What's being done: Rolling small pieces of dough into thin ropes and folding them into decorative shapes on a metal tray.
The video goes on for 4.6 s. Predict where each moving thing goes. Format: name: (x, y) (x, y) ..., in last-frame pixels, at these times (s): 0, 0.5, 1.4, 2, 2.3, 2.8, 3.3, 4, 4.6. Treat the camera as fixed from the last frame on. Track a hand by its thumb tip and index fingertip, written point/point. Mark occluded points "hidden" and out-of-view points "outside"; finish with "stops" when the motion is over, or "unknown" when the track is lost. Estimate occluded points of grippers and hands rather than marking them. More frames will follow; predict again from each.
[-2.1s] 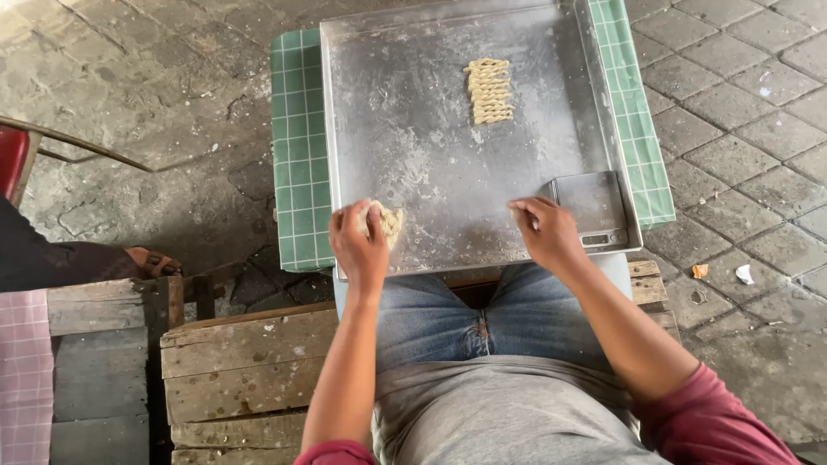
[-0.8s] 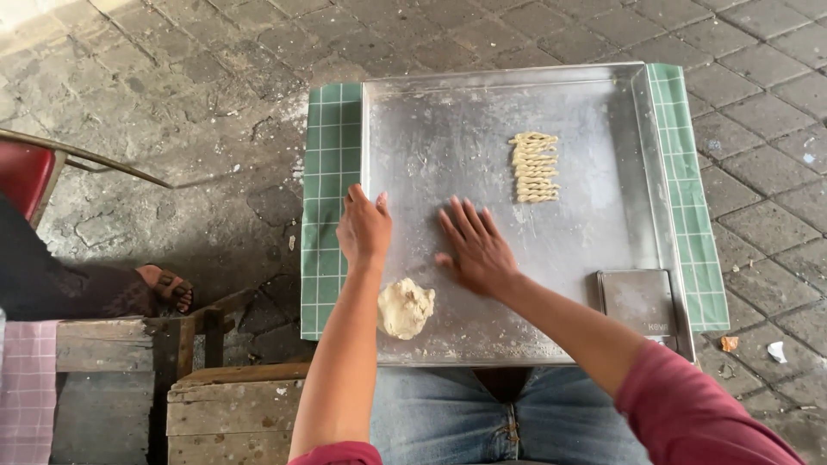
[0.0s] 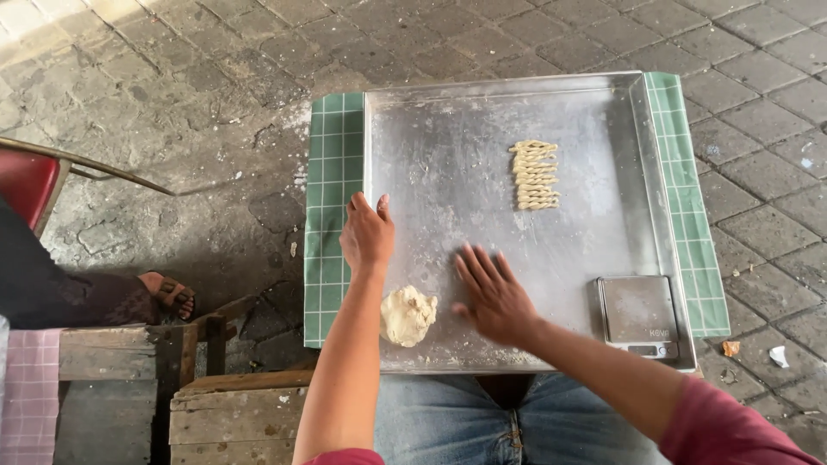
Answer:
left hand: (384, 198)/(366, 205) (386, 199)/(367, 205) (389, 200)/(366, 204) (389, 200)/(366, 204) (388, 200)/(365, 202) (486, 283)/(473, 250) (486, 274)/(470, 242) (485, 309)/(475, 274) (485, 315)/(476, 275)
right hand: (448, 307)/(455, 260) (424, 245)/(434, 203) (450, 313)/(452, 269) (436, 299)/(435, 255) (431, 247)/(426, 212) (494, 284)/(476, 255) (490, 271)/(473, 238) (506, 305)/(495, 267) (507, 293)/(504, 261)

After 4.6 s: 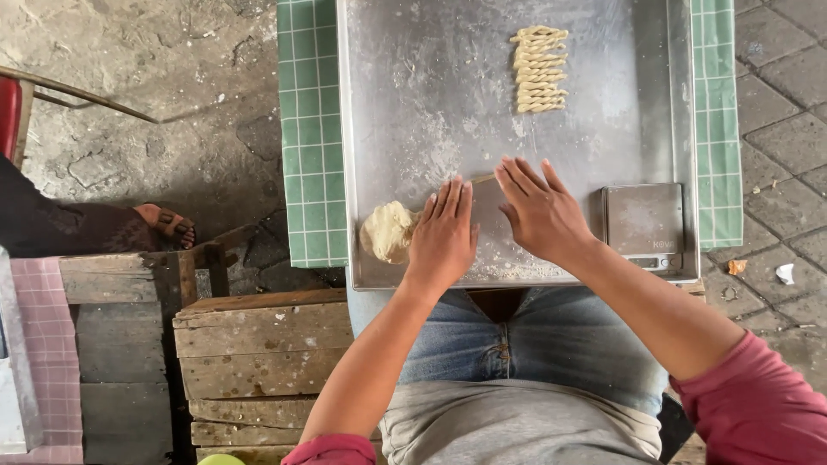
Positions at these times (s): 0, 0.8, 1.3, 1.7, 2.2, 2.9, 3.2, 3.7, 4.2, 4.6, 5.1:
thin dough rope: (483, 178) (486, 189) (487, 196) (489, 191) (492, 196) (497, 205) (499, 208) hidden hidden hidden (509, 210)
left hand: (476, 228)/(468, 187) (479, 234)/(471, 191) (487, 238)/(474, 200) (486, 233)/(471, 195) (494, 240)/(487, 201) (498, 249)/(487, 211) (498, 248)/(486, 209) (491, 237)/(482, 196) (494, 245)/(483, 204) (491, 239)/(481, 202) (509, 254)/(495, 214)
right hand: (501, 205)/(498, 170) (490, 220)/(489, 181) (503, 232)/(502, 192) (507, 217)/(507, 179) (498, 235)/(494, 198) (508, 246)/(504, 210) (513, 245)/(510, 206) (492, 228)/(493, 190) (498, 231)/(495, 194) (500, 226)/(501, 189) (520, 251)/(523, 214)

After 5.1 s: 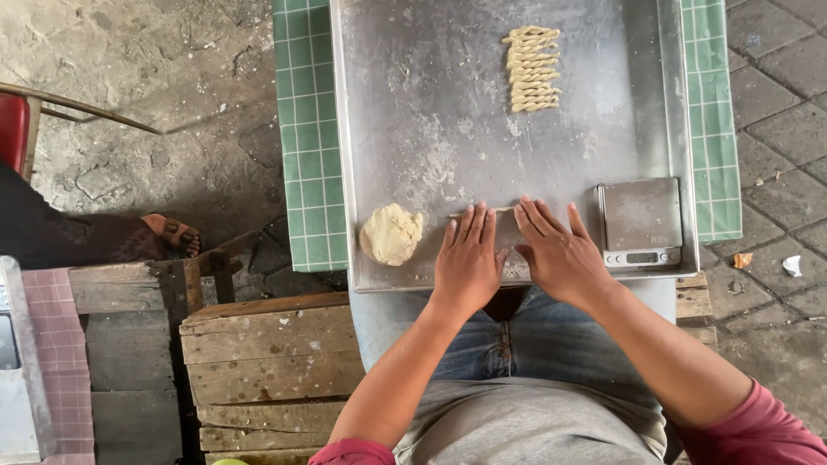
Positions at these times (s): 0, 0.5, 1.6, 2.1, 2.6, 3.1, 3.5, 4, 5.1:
thin dough rope: (504, 208) (507, 206) hidden (495, 206) (499, 207) (498, 214) (499, 216) (502, 219) (492, 230)
left hand: (506, 252)/(491, 212) (504, 252)/(489, 209) (489, 242)/(480, 204) (457, 224)/(451, 218) (471, 231)/(474, 230) (492, 240)/(495, 234) (480, 248)/(498, 232) (490, 205)/(498, 213) (484, 243)/(483, 238)
right hand: (517, 248)/(519, 212) (523, 242)/(526, 204) (497, 242)/(499, 203) (536, 205)/(534, 195) (527, 221)/(528, 218) (509, 224)/(504, 226) (494, 238)/(500, 225) (505, 238)/(505, 231) (514, 235)/(513, 233)

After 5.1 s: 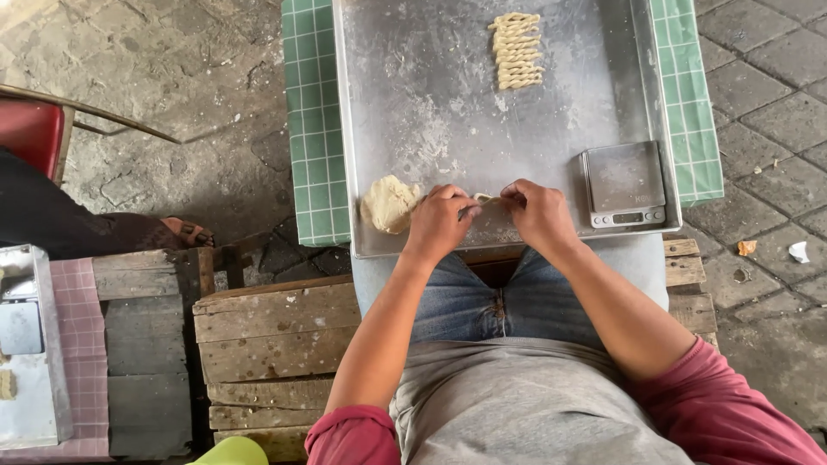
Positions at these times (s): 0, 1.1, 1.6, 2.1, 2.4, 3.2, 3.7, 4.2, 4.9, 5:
thin dough rope: (485, 198) (484, 207) (487, 205) (488, 206) (487, 206) (485, 208) (513, 132) (525, 89) stops
left hand: (476, 208)/(476, 205) (475, 213)/(476, 205) (474, 215)/(474, 210) (473, 220)/(473, 213) (471, 215)/(473, 211) (468, 216)/(470, 213) (497, 136)/(496, 138) (506, 95)/(507, 82) (500, 99)/(496, 81) (494, 103)/(490, 80)
right hand: (505, 202)/(504, 200) (499, 200)/(499, 203) (503, 201)/(500, 197) (507, 202)/(502, 193) (506, 201)/(501, 200) (506, 203)/(499, 197) (535, 128)/(534, 128) (551, 83)/(546, 80) (556, 87)/(549, 80) (546, 104)/(546, 89)

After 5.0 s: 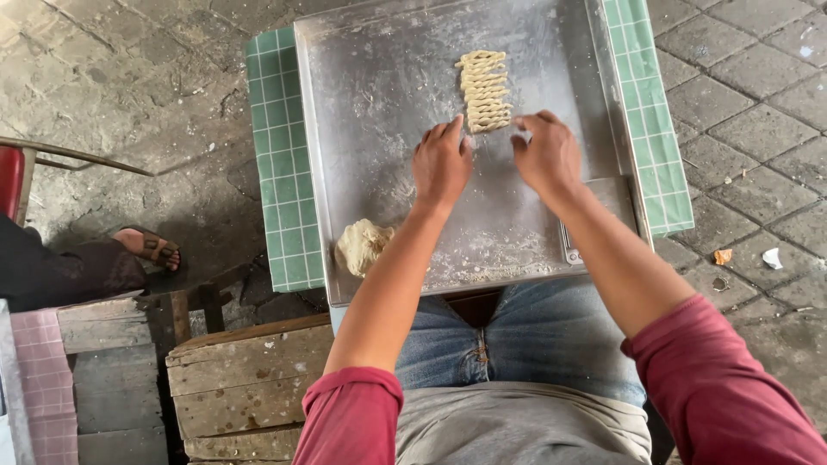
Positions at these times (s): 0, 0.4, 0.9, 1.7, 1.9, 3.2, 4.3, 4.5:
large lump of dough: (362, 247) (362, 247) (377, 242) (377, 242) (378, 238) (379, 242) (376, 252) (377, 250)
left hand: (463, 140)/(459, 118) (398, 208)/(389, 192) (398, 252)/(364, 219) (392, 246)/(372, 228) (389, 243)/(372, 228) (401, 249)/(381, 229) (404, 264)/(366, 244) (397, 267)/(369, 244)
right hand: (515, 140)/(514, 126) (481, 245)/(476, 244) (476, 258)/(475, 252) (473, 260)/(474, 257) (473, 260)/(474, 258) (472, 264)/(474, 252) (453, 265)/(448, 251) (394, 269)/(391, 248)

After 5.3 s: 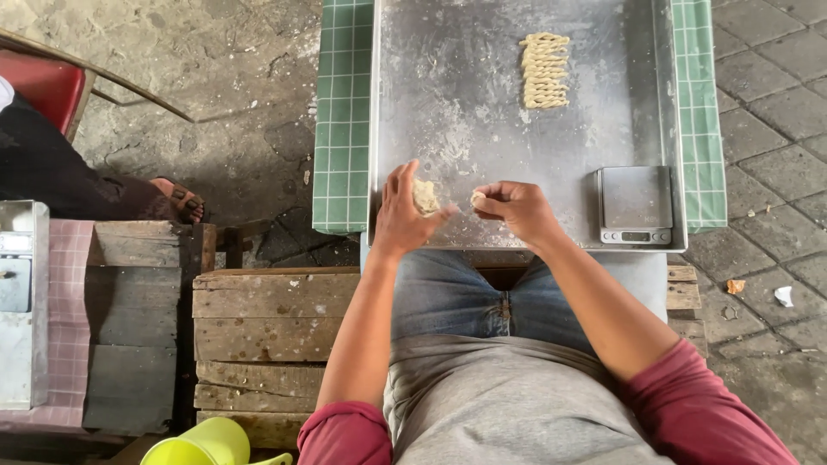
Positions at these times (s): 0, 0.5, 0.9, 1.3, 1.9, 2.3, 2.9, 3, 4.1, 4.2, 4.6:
small dough piece: (478, 198) (511, 205) (511, 198) (516, 199) (507, 201) (511, 203) (432, 202) (432, 202) (635, 199) stops
left hand: (461, 210)/(417, 163) (424, 189)/(392, 149) (426, 188)/(415, 171) (426, 186)/(417, 172) (417, 184)/(418, 174) (410, 184)/(419, 173) (412, 183)/(417, 172) (418, 183)/(418, 173) (441, 192)/(423, 175) (439, 191)/(423, 175) (429, 186)/(413, 155)
right hand: (478, 202)/(479, 196) (510, 203)/(509, 198) (523, 189)/(506, 192) (520, 196)/(509, 192) (516, 205)/(509, 185) (511, 200)/(511, 196) (427, 208)/(430, 202) (431, 208)/(432, 204) (623, 205)/(639, 194) (646, 196)/(649, 193) (626, 208)/(636, 198)

